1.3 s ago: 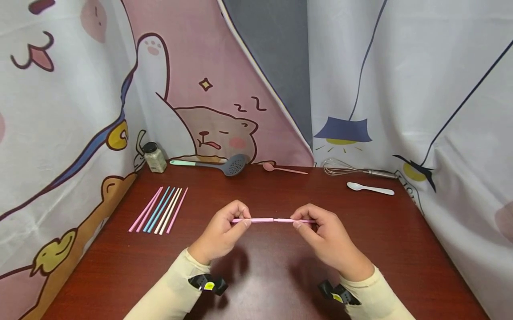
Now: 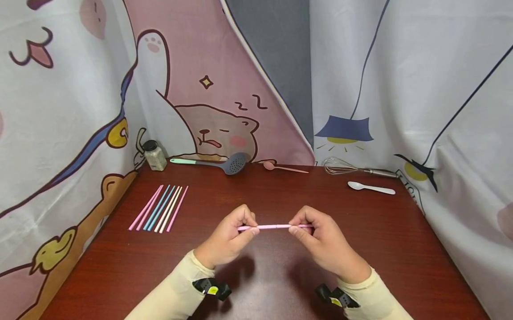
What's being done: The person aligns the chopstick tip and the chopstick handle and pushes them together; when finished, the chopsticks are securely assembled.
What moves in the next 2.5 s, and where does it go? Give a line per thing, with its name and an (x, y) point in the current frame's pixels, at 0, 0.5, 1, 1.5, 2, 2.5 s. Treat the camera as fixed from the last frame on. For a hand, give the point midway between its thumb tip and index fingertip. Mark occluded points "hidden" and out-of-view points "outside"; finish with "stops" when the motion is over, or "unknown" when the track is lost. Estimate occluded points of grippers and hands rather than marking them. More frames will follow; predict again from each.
pink chopstick handle: (257, 228) (259, 227) (247, 215) (208, 193) (178, 201) (177, 208)
pink chopstick tip: (294, 226) (295, 226) (282, 207) (234, 175) (194, 189) (190, 193)
left hand: (261, 231) (265, 231) (254, 217) (216, 191) (185, 199) (179, 210)
right hand: (296, 229) (295, 229) (301, 212) (309, 206) stops

